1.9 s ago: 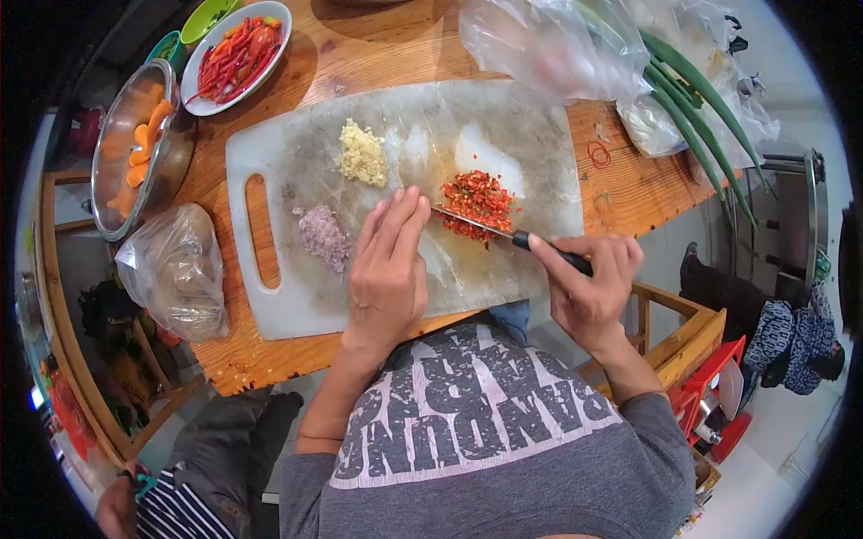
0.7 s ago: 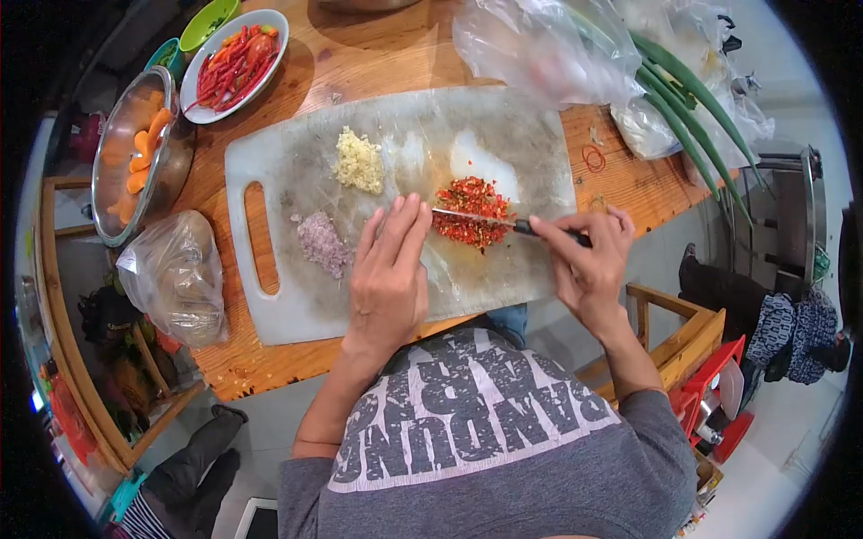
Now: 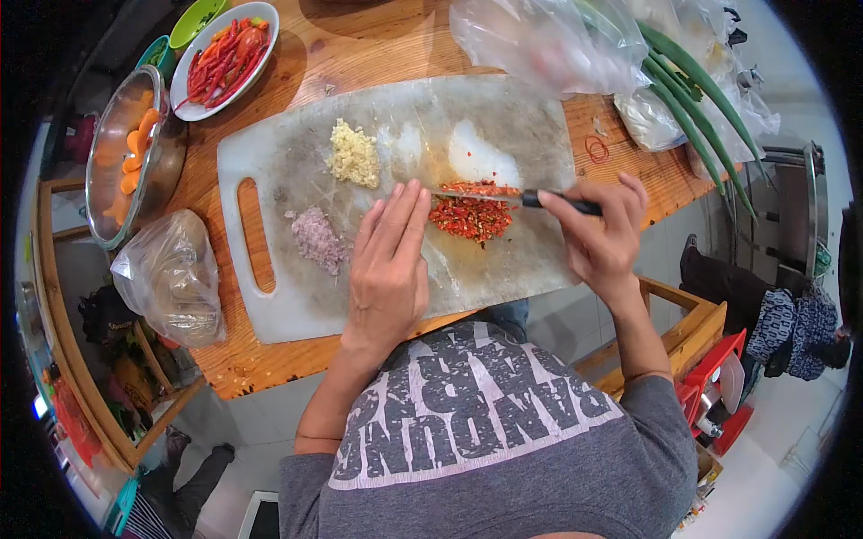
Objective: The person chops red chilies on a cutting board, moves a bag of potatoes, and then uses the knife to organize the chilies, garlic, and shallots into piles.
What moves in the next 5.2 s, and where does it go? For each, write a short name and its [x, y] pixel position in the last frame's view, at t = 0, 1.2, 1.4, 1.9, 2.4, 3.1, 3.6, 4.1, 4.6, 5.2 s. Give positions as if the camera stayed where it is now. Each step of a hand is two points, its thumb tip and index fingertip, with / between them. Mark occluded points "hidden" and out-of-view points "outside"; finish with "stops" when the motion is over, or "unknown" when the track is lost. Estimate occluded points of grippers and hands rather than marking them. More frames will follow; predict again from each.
black-handled kitchen knife: [515, 198] [501, 237] [507, 232] [512, 202] [508, 215] [511, 202] [520, 196] [518, 205] [505, 235] [506, 206]
right hand: [563, 218]/[542, 194] [547, 268]/[528, 238] [547, 256]/[530, 227] [566, 220]/[540, 194] [553, 244]/[533, 213] [563, 221]/[537, 196] [571, 217]/[548, 193] [567, 228]/[548, 203] [544, 258]/[529, 237] [560, 232]/[539, 210]

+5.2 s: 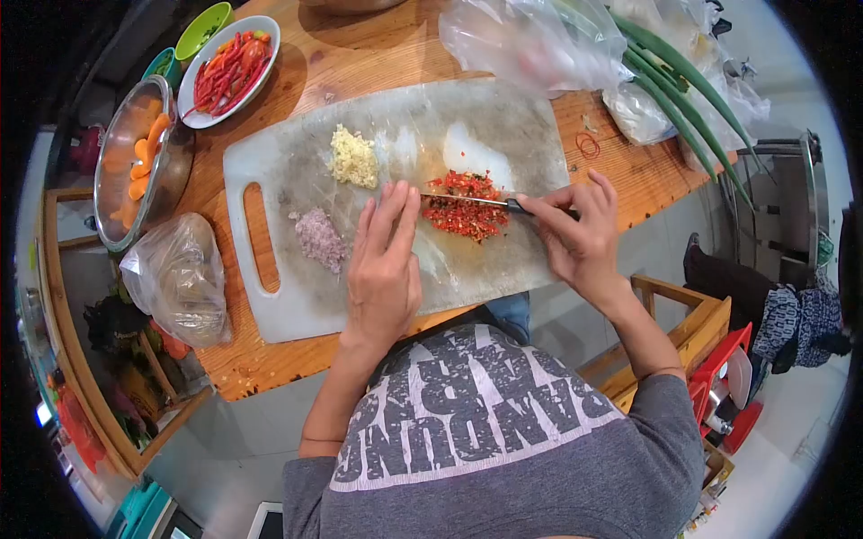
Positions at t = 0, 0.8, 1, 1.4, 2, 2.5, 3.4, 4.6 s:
black-handled kitchen knife: [499, 203] [502, 170] [493, 156] [511, 172] [512, 184] [514, 174] [507, 220] [496, 232]
left hand: [389, 252]/[413, 189] [392, 251]/[416, 187] [395, 247]/[415, 182] [402, 246]/[422, 186] [407, 247]/[423, 190] [424, 231]/[431, 169] [395, 240]/[421, 164] [392, 231]/[404, 149]
right hand: [554, 228]/[530, 205] [556, 176]/[529, 157] [543, 163]/[518, 141] [559, 181]/[540, 160] [562, 190]/[542, 170] [561, 183]/[545, 162] [552, 246]/[545, 225] [533, 256]/[527, 231]

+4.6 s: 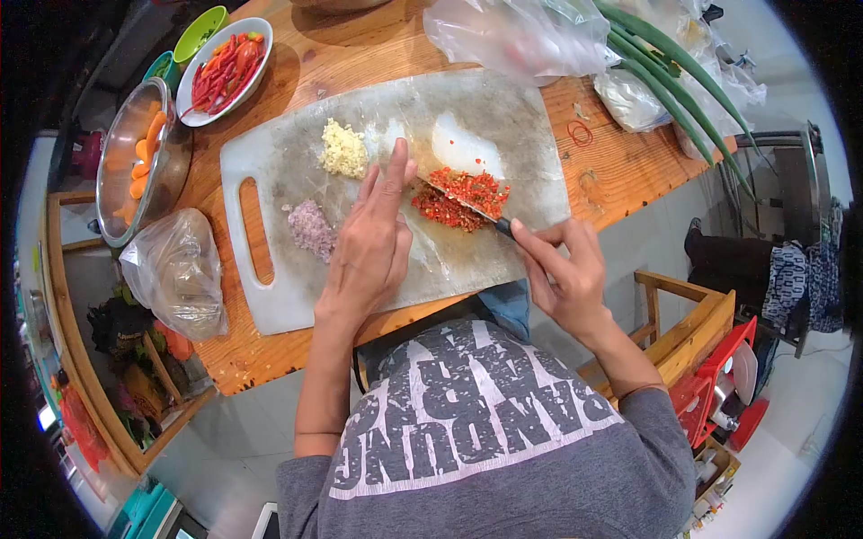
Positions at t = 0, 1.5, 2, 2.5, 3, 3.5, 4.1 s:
black-handled kitchen knife: [491, 221] [488, 181] stops
left hand: [384, 221]/[393, 137] [161, 391]/[171, 311] [175, 365]/[171, 329] [176, 343]/[175, 311] [171, 459]/[156, 430] [180, 422]/[158, 395] [194, 323]/[173, 290]
right hand: [528, 244]/[520, 216] [537, 266]/[530, 228] [321, 467]/[273, 445] [425, 342]/[358, 306] [367, 366]/[340, 335] [383, 433]/[368, 406] [629, 236]/[633, 190]

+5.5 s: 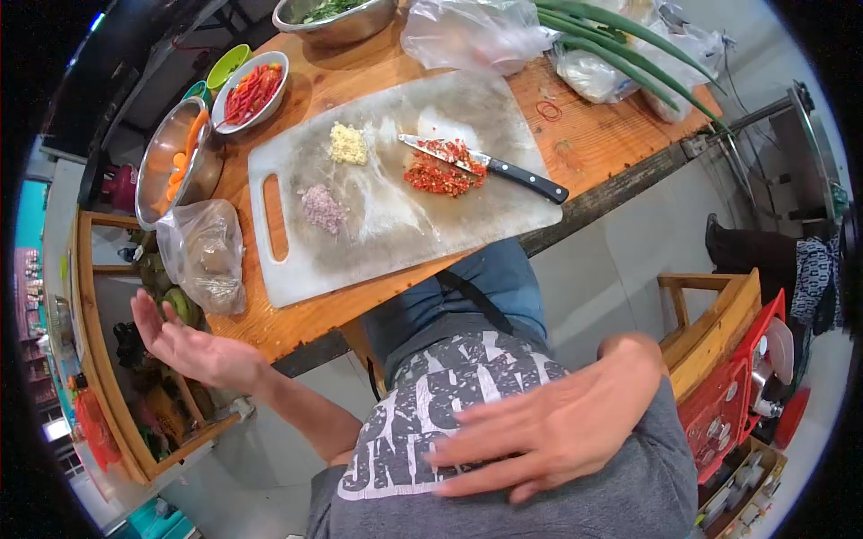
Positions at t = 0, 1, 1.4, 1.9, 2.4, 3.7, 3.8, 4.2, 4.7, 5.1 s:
black-handled kitchen knife: [480, 160] [480, 160] [480, 160] [480, 160] [480, 160] [485, 158] [484, 163] [468, 199] [480, 208] [493, 220]
left hand: [163, 328]/[139, 297] [195, 292]/[171, 271] [207, 279]/[181, 257] [191, 293]/[167, 269] [208, 282]/[180, 259] [252, 251]/[228, 230] [258, 251]/[235, 230] [263, 252]/[242, 231] [263, 253]/[241, 232] [277, 243]/[250, 218]
right hand: [517, 334]/[466, 269] [476, 326]/[432, 273] [549, 286]/[465, 184] [479, 268]/[457, 202] [454, 273]/[433, 215] [512, 179]/[512, 158] [513, 189]/[510, 166] [502, 220]/[497, 193] [521, 221]/[514, 196] [533, 227]/[525, 203]

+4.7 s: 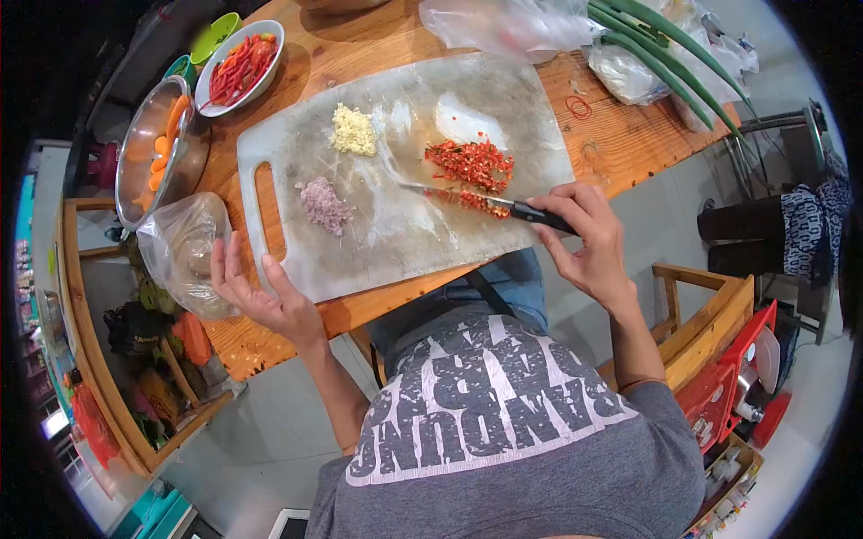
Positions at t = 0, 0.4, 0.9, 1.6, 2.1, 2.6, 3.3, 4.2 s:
black-handled kitchen knife: [500, 205] [514, 218] [511, 133] [522, 113] [511, 208] [529, 167] [511, 158] [523, 180]
left hand: [262, 256]/[235, 234] [280, 249]/[246, 222] [357, 220]/[338, 180] [367, 231]/[358, 186] [358, 226]/[354, 180] [360, 226]/[352, 181] unknown
right hand: [545, 224]/[541, 199] [556, 231]/[552, 207] [554, 145]/[546, 121] [567, 128]/[557, 104] [555, 236]/[553, 208] [566, 201]/[567, 172] [553, 189]/[541, 158] [561, 222]/[547, 180]

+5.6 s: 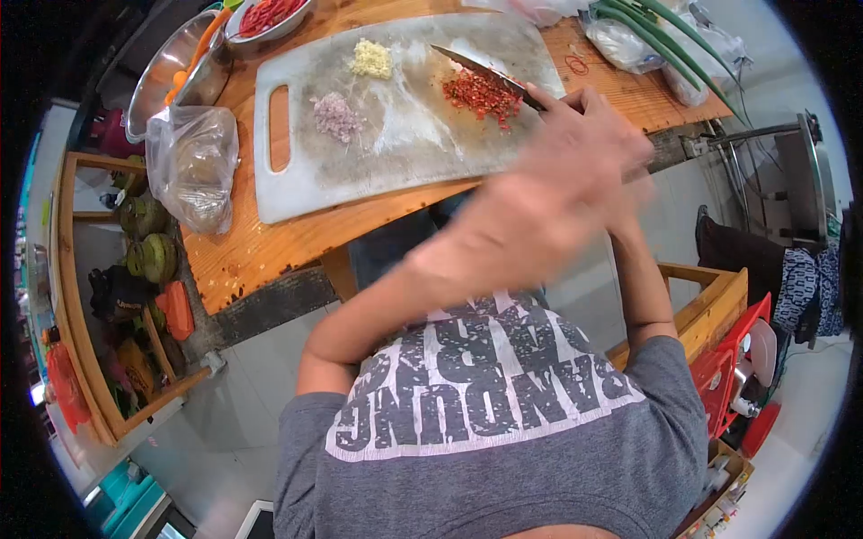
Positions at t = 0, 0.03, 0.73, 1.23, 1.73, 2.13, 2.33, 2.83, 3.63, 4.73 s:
black-handled kitchen knife: [514, 88] [510, 83] [510, 109] [516, 85] [517, 109] [512, 101] [509, 118] [504, 104] [500, 123] [525, 118]
left hand: [576, 211]/[628, 177] [533, 178]/[582, 135] [403, 126]/[425, 72] [439, 129]/[439, 73] [445, 141]/[438, 78] [437, 143]/[431, 81] [436, 147]/[430, 85] [426, 143]/[425, 84] [421, 150]/[420, 95] [428, 172]/[444, 121]
right hand: [555, 121]/[534, 87] [557, 125]/[536, 91] [562, 132]/[526, 99] [556, 102]/[527, 77] [560, 134]/[530, 99] [559, 127]/[526, 97] [551, 144]/[521, 111] [544, 127]/[514, 96] [547, 143]/[512, 113] [565, 133]/[537, 110]

